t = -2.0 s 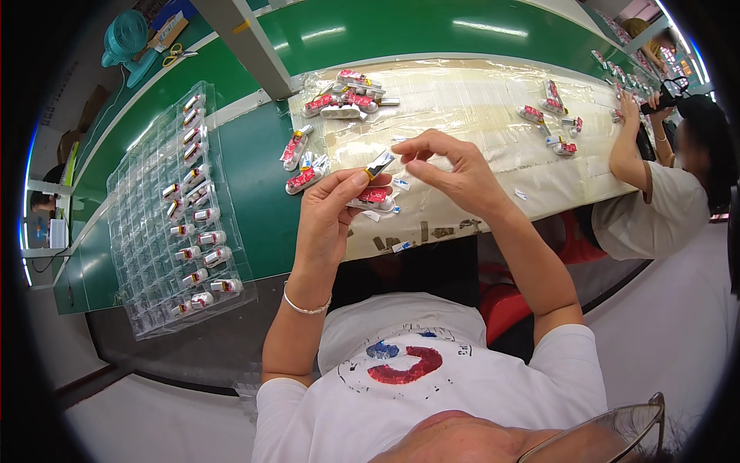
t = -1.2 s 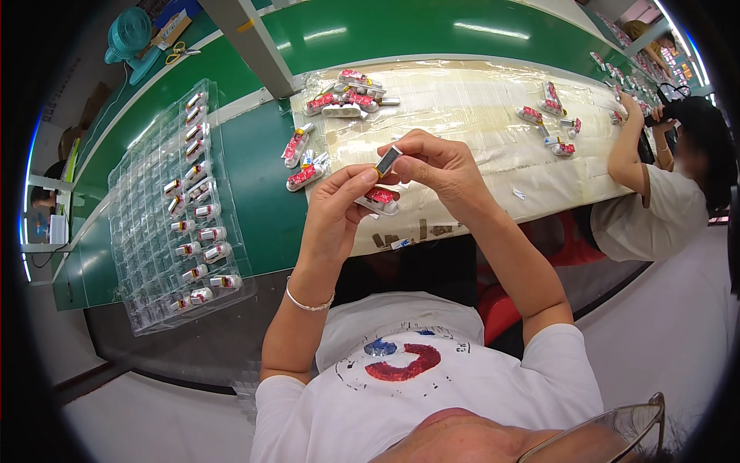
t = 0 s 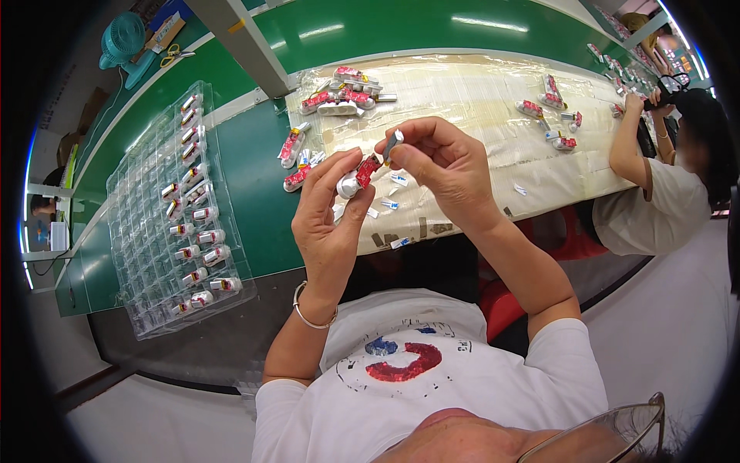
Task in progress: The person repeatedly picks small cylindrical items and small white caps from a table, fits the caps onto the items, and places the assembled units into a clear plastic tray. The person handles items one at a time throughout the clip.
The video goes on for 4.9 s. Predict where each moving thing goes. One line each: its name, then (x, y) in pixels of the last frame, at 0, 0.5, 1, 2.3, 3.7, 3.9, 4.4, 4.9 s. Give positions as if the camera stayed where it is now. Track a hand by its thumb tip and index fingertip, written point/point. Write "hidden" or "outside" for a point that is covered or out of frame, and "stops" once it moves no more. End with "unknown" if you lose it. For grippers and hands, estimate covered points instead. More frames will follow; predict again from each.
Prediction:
small white and red module with battery: (360, 176) (352, 176) (348, 180) (367, 181) (167, 165) (171, 160) (168, 169) (169, 170)
small white and red module with battery: (360, 100) (360, 100) (360, 100) (360, 100) (360, 100) (360, 100) (376, 90) (399, 103)
left hand: (369, 188)/(355, 155) (364, 189)/(350, 160) (359, 192)/(346, 158) (359, 204)/(339, 163) (163, 171)/(163, 164) (164, 171)/(163, 165) (166, 170)/(166, 152) (395, 120)/(395, 94)
right hand: (393, 156)/(390, 139) (380, 179)/(373, 160) (379, 189)/(370, 167) (380, 195)/(375, 154) (412, 117)/(403, 103) (400, 108)/(397, 94) (406, 99)/(408, 91) (424, 91)/(419, 81)

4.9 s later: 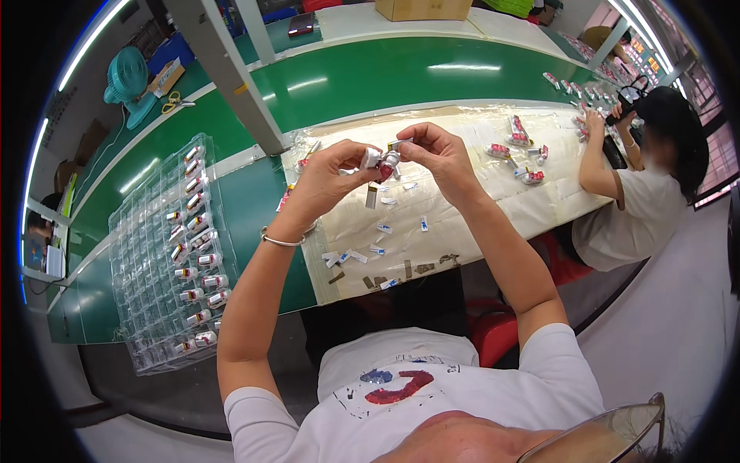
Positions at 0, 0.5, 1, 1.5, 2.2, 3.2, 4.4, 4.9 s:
small white and red module with battery: (382, 161) (368, 153) (353, 181) (356, 237) (360, 240) (370, 233) (364, 228) (360, 227)
left hand: (379, 176)/(378, 152) (372, 160)/(365, 152) (346, 171)/(358, 159) (353, 210)/(359, 211) (352, 209)/(366, 213) (369, 206)/(375, 211) (362, 204)/(369, 208) (356, 202)/(364, 202)
right hand: (403, 148)/(398, 139) (389, 156)/(389, 140) (383, 171)/(375, 156) (371, 206)/(371, 199) (382, 206)/(378, 201) (391, 212)/(396, 205) (383, 209)/(393, 206) (420, 184)/(412, 180)

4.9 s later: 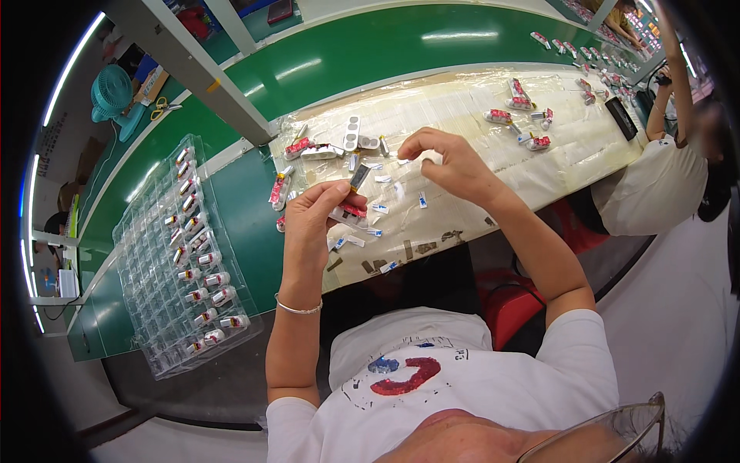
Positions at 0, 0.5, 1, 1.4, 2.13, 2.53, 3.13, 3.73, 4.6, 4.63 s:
small white and red module with battery: (350, 211) (361, 212) (348, 203) (346, 203) (346, 201) (345, 201) (349, 201) (358, 190) (355, 203) (356, 204)
left hand: (342, 185)/(352, 185) (344, 182)/(357, 173) (343, 198)/(345, 173) (355, 206)/(351, 175) (356, 210)/(344, 186) (353, 210)/(343, 182) (355, 208)/(348, 183) (316, 201)/(325, 183) (344, 221)/(333, 197) (346, 222)/(334, 198)
right hand: (411, 159)/(403, 156) (377, 168)/(368, 165) (372, 177)/(360, 162) (378, 175)/(367, 159) (370, 202)/(360, 184) (372, 205)/(360, 186) (372, 208)/(362, 193) (368, 216)/(360, 175) (366, 222)/(354, 174) (367, 223)/(356, 175)

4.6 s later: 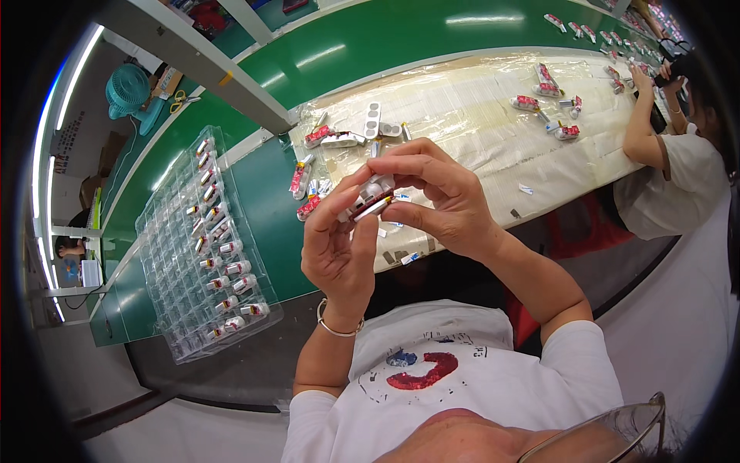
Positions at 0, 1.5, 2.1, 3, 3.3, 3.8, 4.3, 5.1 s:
small white and red module with battery: (369, 199) (212, 228) (184, 198) stops
small white and red module with battery: (391, 130) (391, 130) (391, 130) (376, 142) (402, 131) (372, 160) (386, 200) (386, 202)
left hand: (364, 214)/(351, 190) (229, 223)/(226, 210) (186, 197)/(186, 193) (367, 157)/(366, 124) (378, 158)/(374, 121) (374, 164)/(374, 133) (365, 162)/(387, 170) (381, 174)/(391, 170)
right hand: (386, 215)/(374, 165) (331, 211)/(316, 181) (433, 148)/(424, 134) (399, 144)/(398, 132) (417, 143)/(412, 133) (398, 157)/(387, 132) (389, 176)/(390, 165) (403, 170)/(405, 163)

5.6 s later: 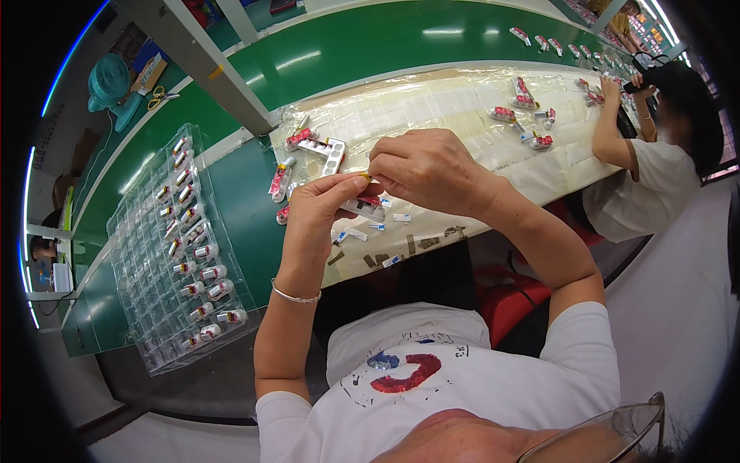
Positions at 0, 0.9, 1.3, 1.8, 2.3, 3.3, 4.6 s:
small white and red module with battery: (364, 206) (364, 200) (356, 178) (353, 189) (344, 190) (365, 187) (347, 176)
left hand: (360, 178)/(367, 178) (349, 180)/(365, 159) (348, 188)/(350, 167) (362, 196)/(352, 167) (353, 200)/(343, 171) (352, 207)/(338, 172) (328, 177)/(332, 164)
right hand: (384, 177)/(388, 170) (388, 162)/(371, 150) (379, 177)/(371, 157) (378, 184)/(369, 167) (369, 196)/(357, 176) (378, 205)/(369, 163) (362, 163)/(352, 160)

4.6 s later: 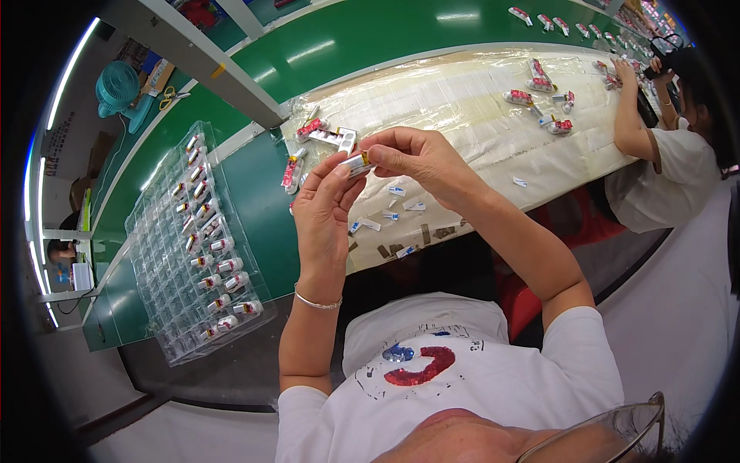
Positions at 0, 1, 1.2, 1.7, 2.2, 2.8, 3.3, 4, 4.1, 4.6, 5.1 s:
small white and red module with battery: (356, 166) (355, 172) (322, 178) (167, 186) (183, 173) (173, 178) stops
small white and red module with battery: (346, 141) (346, 141) (346, 141) (346, 141) (346, 141) (349, 150) (354, 157) (336, 191) (362, 197) (345, 206) (350, 191)
left hand: (338, 168)/(343, 154) (353, 168)/(354, 155) (344, 182)/(340, 166) (169, 190)/(166, 184) (180, 178)/(177, 171) (222, 167)/(226, 157) (355, 157)/(350, 152) (329, 177)/(336, 154) (344, 178)/(352, 161) (350, 174)/(361, 171) (352, 161)/(362, 160)
right hand: (371, 152)/(363, 149) (371, 156)/(366, 154) (355, 154)/(347, 151) (372, 150)/(364, 146) (398, 135)/(390, 133) (365, 141)/(352, 124) (376, 158)/(368, 144) (371, 166)/(360, 154) (371, 171)/(361, 159) (373, 180)/(367, 172) (389, 161)/(387, 157)

